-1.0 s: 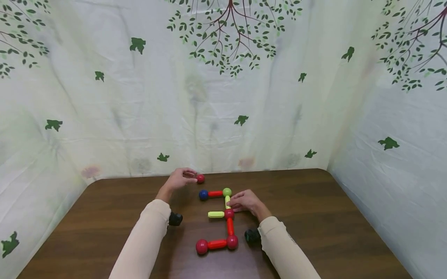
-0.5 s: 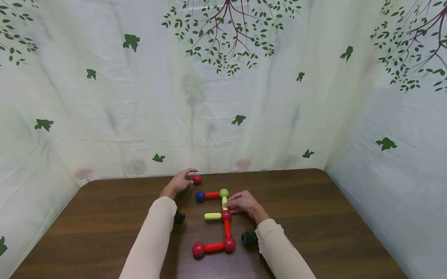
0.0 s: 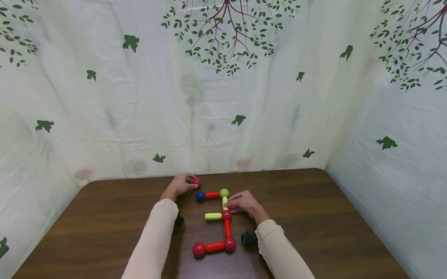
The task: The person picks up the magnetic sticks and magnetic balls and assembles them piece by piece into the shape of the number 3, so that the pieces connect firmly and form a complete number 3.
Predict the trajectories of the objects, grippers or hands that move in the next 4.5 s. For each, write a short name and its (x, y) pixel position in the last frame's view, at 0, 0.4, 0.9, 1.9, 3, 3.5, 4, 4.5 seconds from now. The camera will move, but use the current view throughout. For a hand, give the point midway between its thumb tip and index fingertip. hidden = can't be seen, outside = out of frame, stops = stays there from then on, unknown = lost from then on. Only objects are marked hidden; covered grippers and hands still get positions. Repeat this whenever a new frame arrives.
red magnetic ball: (197, 182) (195, 183) (190, 184) (187, 209) (197, 216) stops
left hand: (190, 183) (189, 182) (187, 185) (183, 209) (192, 216) (194, 217) stops

